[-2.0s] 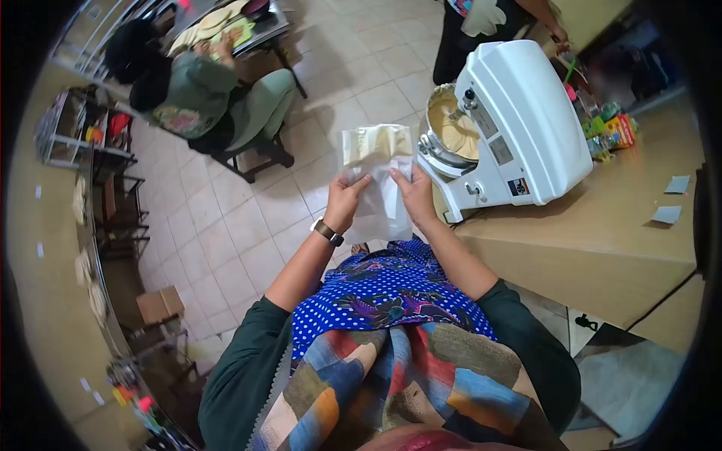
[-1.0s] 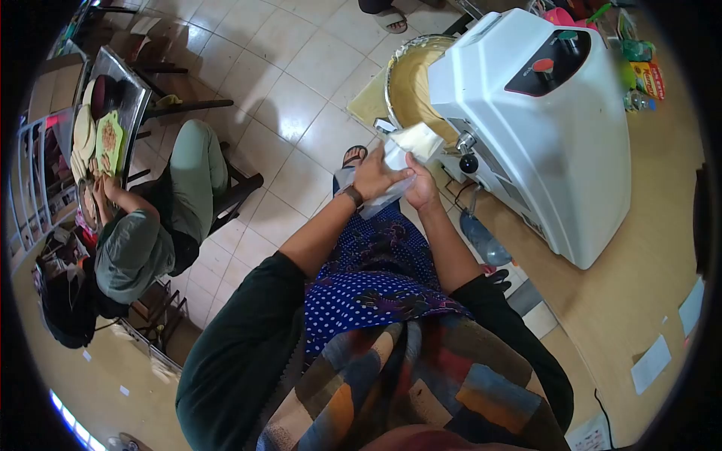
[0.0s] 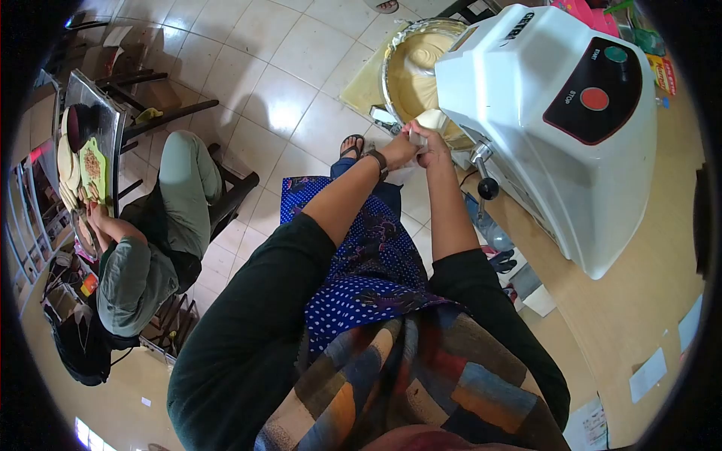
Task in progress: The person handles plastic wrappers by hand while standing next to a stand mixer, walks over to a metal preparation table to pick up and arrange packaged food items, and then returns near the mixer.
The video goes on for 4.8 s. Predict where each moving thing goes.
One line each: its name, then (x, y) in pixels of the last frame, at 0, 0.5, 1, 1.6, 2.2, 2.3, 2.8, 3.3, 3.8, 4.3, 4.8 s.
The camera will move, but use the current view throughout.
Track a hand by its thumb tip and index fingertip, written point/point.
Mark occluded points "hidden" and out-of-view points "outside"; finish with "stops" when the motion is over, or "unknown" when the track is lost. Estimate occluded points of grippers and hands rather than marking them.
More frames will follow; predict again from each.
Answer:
clear plastic butter bag with white label: (421, 133) (419, 132) (418, 124) (422, 128) (418, 128) (415, 131) (411, 124) (384, 156) (370, 177) (370, 176) (365, 172)
left hand: (425, 145)/(418, 143) (421, 145)/(416, 146) (421, 135)/(418, 141) (427, 140)/(422, 134) (418, 145)/(414, 147) (416, 147)/(412, 152) (412, 134)/(406, 137) (385, 165)/(381, 167) (370, 184)/(364, 188) (369, 184)/(364, 187) (366, 179)/(363, 184)
right hand: (412, 122)/(409, 125) (420, 107)/(415, 113) (418, 114)/(424, 112) (417, 113)/(413, 117) (416, 112)/(409, 115) (415, 110)/(410, 111) (417, 114)/(415, 116) (443, 118)/(444, 118) (426, 137)/(426, 124) (433, 154)/(435, 139) (470, 160)/(471, 147)

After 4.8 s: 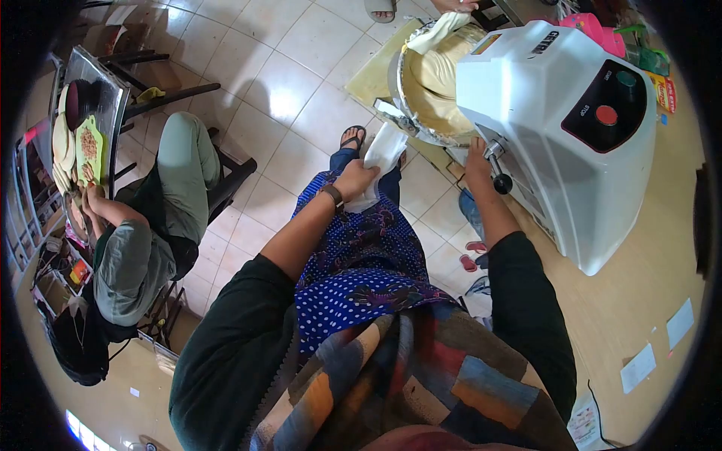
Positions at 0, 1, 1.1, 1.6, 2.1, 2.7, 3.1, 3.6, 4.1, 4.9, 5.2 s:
clear plastic butter bag with white label: (378, 162) (558, 312) (614, 336) (579, 363) (497, 348) (463, 379) (449, 378) (440, 374) stops
clear plastic butter bag with blue and yellow label: hidden hidden hidden hidden (373, 392) (373, 392) (373, 392) (373, 392) (409, 382) (454, 415) (487, 404)
left hand: (379, 169)/(374, 174) (548, 335)/(600, 323) (601, 353)/(642, 337) (579, 371)/(589, 353) (497, 360)/(500, 344) (469, 387)/(479, 382) (450, 383)/(451, 383) (441, 376)/(451, 372) (451, 315)/(455, 306) (483, 387)/(479, 382) (502, 383)/(489, 383)
right hand: (473, 158)/(476, 145) (446, 283)/(451, 272) (434, 297)/(439, 288) (394, 320)/(400, 314) (405, 384)/(413, 387) (449, 386)/(449, 387) (410, 397)/(406, 403) (398, 395)/(399, 396) (400, 391)/(394, 392) (450, 430)/(455, 429) (489, 409)/(495, 411)

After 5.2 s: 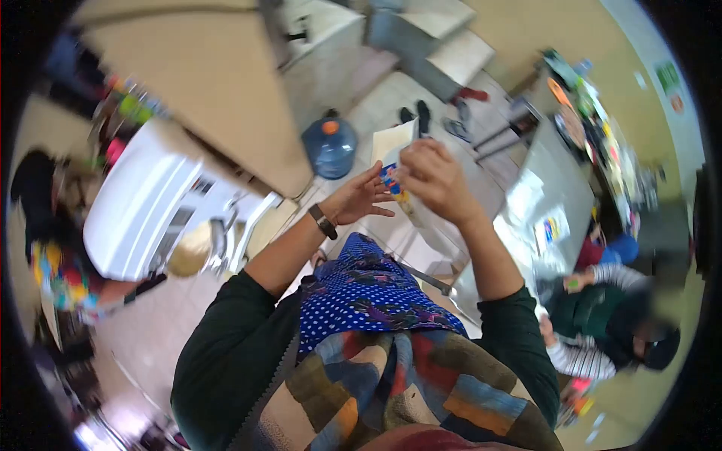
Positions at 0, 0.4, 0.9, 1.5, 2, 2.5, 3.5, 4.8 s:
clear plastic butter bag with blue and yellow label: (408, 192) (237, 251) (209, 280) (198, 278) (197, 273) (206, 263) stops
left hand: (377, 164)/(400, 180) (208, 237)/(229, 222) (193, 277)/(194, 274) (197, 273)/(190, 282) (186, 271)/(195, 272) (199, 264)/(204, 267) stops
right hand: (415, 186)/(408, 176) (221, 252)/(203, 252) (201, 259)/(196, 253) (184, 271)/(193, 279) (182, 267)/(187, 272) (195, 263)/(199, 262) (194, 250)/(197, 246) (192, 260)/(197, 261)

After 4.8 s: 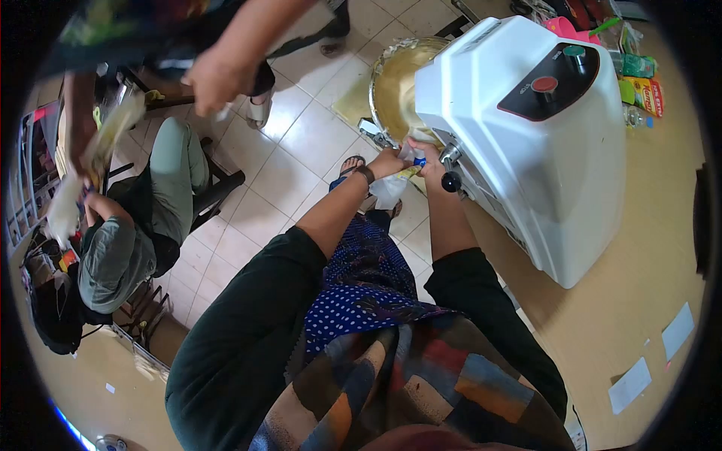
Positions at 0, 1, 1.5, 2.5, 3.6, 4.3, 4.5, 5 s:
clear plastic butter bag with blue and yellow label: (404, 170) (412, 166) (407, 166) (340, 211) (440, 301) (448, 393) (430, 403) (419, 410)
left hand: (413, 164)/(405, 158) (417, 164)/(408, 162) (411, 164)/(400, 164) (358, 197)/(349, 192) (433, 324)/(437, 302) (450, 398)/(452, 396) (433, 407)/(436, 406) (425, 412)/(431, 415)
right hand: (409, 137)/(405, 138) (418, 139)/(426, 135) (420, 140)/(421, 137) (444, 166)/(442, 156) (447, 347)/(456, 341) (401, 408)/(406, 411) (391, 423)/(392, 425) (383, 411)/(379, 412)

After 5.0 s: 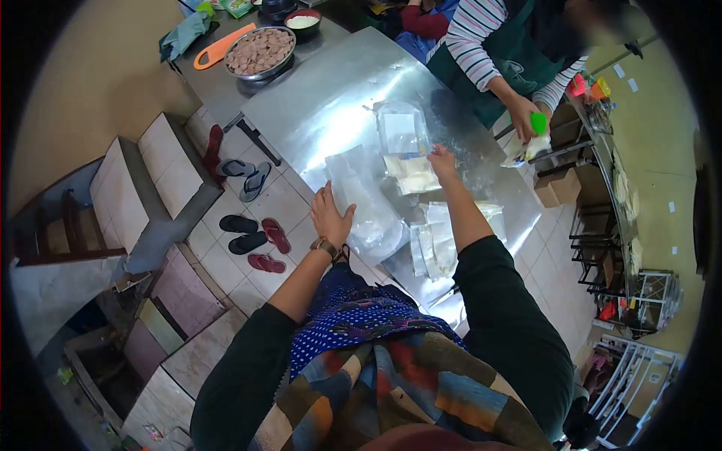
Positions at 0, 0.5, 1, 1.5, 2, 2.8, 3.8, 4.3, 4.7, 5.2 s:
clear plastic butter bag with white label: (406, 147) (405, 138) (414, 118) (324, 271) (364, 447) outside outside outside outside outside
left hand: (353, 208)/(333, 185) (386, 138)/(374, 131) (398, 117)/(395, 115) (360, 327)/(366, 295) outside/(328, 443) outside outside outside outside outside
right hand: (427, 155)/(433, 145) (421, 151)/(428, 143) (437, 127)/(437, 119) (384, 259)/(358, 249) outside outside outside outside outside/(366, 450) outside

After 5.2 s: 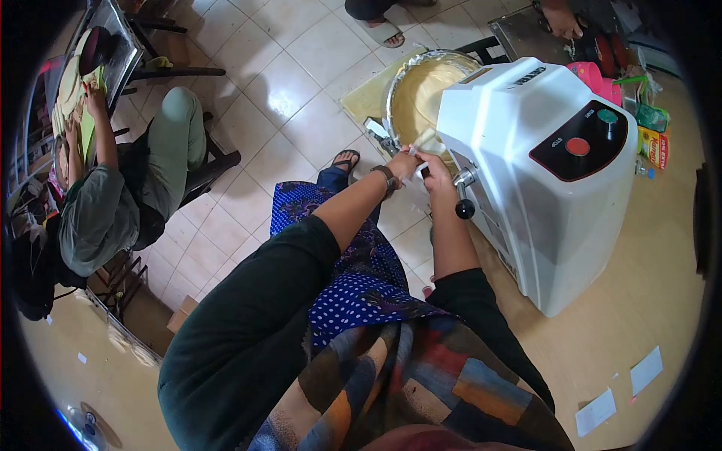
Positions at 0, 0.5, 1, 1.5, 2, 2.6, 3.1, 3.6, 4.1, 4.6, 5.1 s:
clear plastic butter bag with white label: (416, 161) (417, 161) (417, 155) (417, 151) (410, 160) (403, 159) (341, 182) (333, 191) (339, 191) (409, 260) (414, 371)
left hand: (425, 157)/(425, 157) (421, 170)/(417, 171) (417, 161)/(415, 155) (417, 153)/(407, 157) (409, 165)/(403, 165) (402, 163)/(398, 162) (346, 173)/(340, 172) (334, 186)/(325, 185) (344, 182)/(337, 179) (400, 272)/(412, 250) (410, 374)/(420, 366)
right hand: (416, 148)/(408, 147) (422, 136)/(415, 139) (417, 141)/(409, 142) (416, 144)/(412, 148) (423, 140)/(425, 140) (419, 144)/(421, 145) (440, 160)/(441, 151) (455, 186)/(446, 178) (440, 189)/(441, 189) (411, 285)/(413, 273) (400, 387)/(415, 378)

